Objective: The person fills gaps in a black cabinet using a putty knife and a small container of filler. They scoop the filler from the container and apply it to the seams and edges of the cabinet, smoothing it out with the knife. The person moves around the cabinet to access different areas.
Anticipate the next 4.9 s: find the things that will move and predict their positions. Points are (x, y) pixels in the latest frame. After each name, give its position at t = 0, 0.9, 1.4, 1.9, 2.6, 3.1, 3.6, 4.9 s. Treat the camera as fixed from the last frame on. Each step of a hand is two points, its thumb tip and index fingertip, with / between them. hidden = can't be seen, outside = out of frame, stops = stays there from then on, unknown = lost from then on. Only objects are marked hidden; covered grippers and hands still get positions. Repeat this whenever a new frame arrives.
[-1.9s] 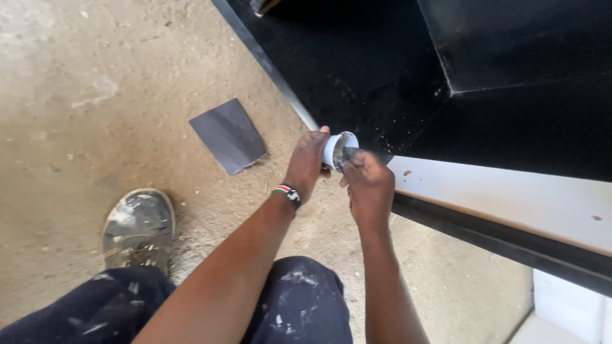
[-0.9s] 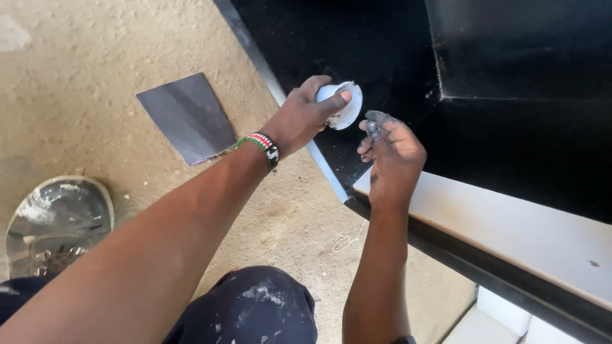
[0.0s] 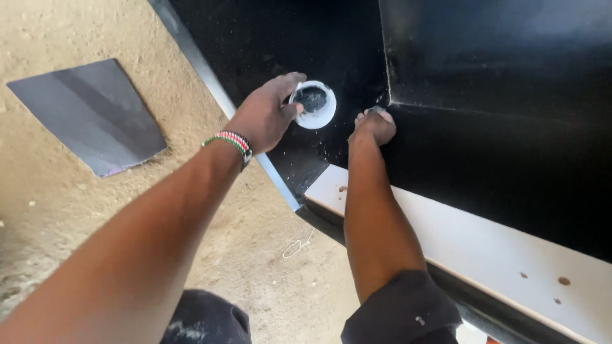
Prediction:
small white cup of filler: (313, 104) (321, 82) (321, 82) (321, 82) (321, 82) (321, 82) (321, 82) (240, 108)
left hand: (297, 107)/(301, 78) (289, 114)/(305, 91) (293, 131)/(313, 100) (295, 128)/(313, 96) (292, 132)/(314, 97) (291, 138)/(315, 99) (293, 135)/(316, 94) (228, 107)/(232, 96)
right hand: (372, 112)/(377, 111) (378, 107)/(382, 107) (382, 102)/(385, 91) (379, 104)/(380, 99) (391, 98)/(393, 92) (385, 100)/(392, 98) (388, 103)/(382, 103) (253, 130)/(255, 121)

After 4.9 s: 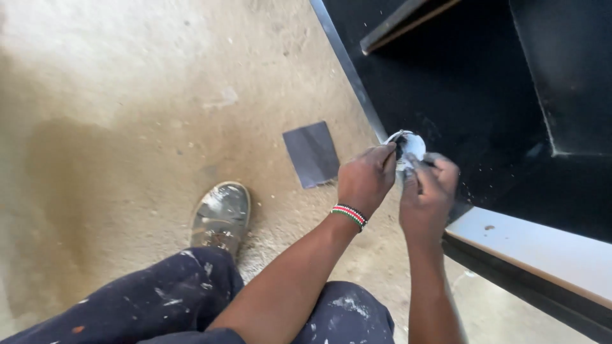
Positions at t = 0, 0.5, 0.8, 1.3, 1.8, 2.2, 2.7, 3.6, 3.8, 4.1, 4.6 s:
small white cup of filler: (406, 150) (290, 133) (264, 129) (219, 35) outside outside hidden hidden outside outside outside
dark grey sandpaper sheet: (312, 154) (312, 154) (325, 143) (293, 63) outside outside outside outside outside outside outside
left hand: (393, 153)/(397, 146) (282, 144)/(282, 134) (256, 143)/(257, 132) (199, 80)/(252, 98) outside outside outside outside outside outside outside
right hand: (412, 168)/(414, 163) (306, 172)/(347, 152) (316, 166)/(349, 156) (333, 76)/(344, 99) outside outside outside outside outside outside outside

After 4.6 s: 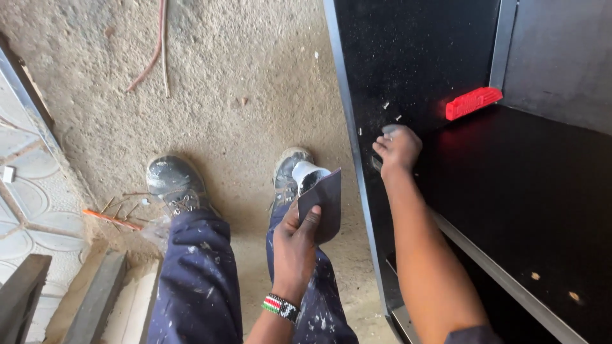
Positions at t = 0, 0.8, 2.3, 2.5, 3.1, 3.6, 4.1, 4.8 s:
small white cup of filler: (310, 178) (320, 165) (317, 147) (304, 143) (294, 141) (216, 152) hidden hidden
dark grey sandpaper sheet: (321, 205) (331, 195) (331, 178) (321, 174) (311, 173) (241, 191) outside hidden
left hand: (318, 207)/(327, 204) (328, 195)/(332, 182) (327, 178)/(339, 174) (315, 174)/(325, 163) (304, 164)/(315, 175) (235, 189)/(244, 202) outside unknown
right hand: (392, 134)/(386, 128) (387, 131)/(384, 131) (386, 110)/(385, 111) (394, 113)/(393, 118) (403, 106)/(398, 113) (319, 147)/(313, 140) outside unknown

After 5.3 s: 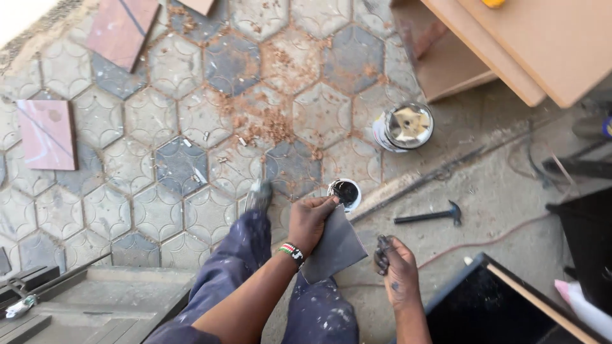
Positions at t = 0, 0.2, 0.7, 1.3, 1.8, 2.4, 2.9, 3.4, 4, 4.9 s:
small white cup of filler: (344, 194) (324, 164) (259, 129) (281, 127) (294, 113) (315, 101) (417, 133) (481, 181) (472, 178) (536, 164)
dark grey sandpaper sheet: (334, 245) (321, 215) (269, 185) (277, 187) (268, 175) (275, 156) (366, 164) (437, 193) (453, 190) (450, 168)
left hand: (337, 200)/(336, 214) (313, 174)/(317, 167) (246, 131)/(248, 124) (273, 129)/(270, 129) (284, 120)/(276, 122) (304, 109)/(296, 110) (401, 137)/(392, 136) (464, 180)/(459, 178) (483, 168)/(469, 173) (476, 146)/(460, 157)
right hand: (381, 240)/(382, 248) (377, 207)/(380, 208) (270, 140)/(276, 155) (324, 150)/(315, 156) (314, 145)/(314, 144) (330, 130)/(329, 129) (408, 174)/(410, 170) (469, 205)/(471, 204) (471, 180)/(460, 182) (464, 168)/(455, 166)

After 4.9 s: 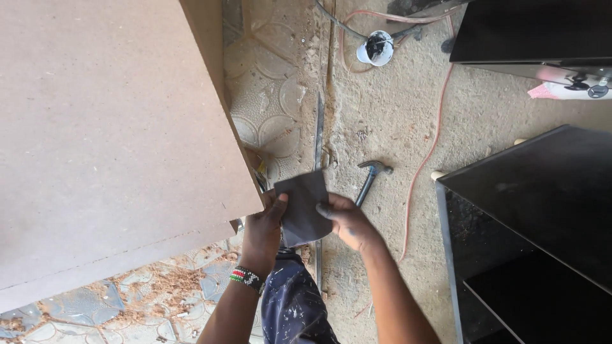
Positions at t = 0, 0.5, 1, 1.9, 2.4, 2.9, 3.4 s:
dark grey sandpaper sheet: (304, 207) (406, 78) (403, 70) stops
left hand: (288, 182)/(295, 194) (291, 222)/(284, 210) (238, 258)/(241, 249) outside/(50, 337) outside (234, 330)/(239, 326) outside/(181, 335)
right hand: (312, 203)/(304, 197) (361, 157)/(364, 154) (266, 216)/(271, 211) (84, 322)/(92, 319) outside (369, 299)/(362, 281) (288, 312)/(270, 290)

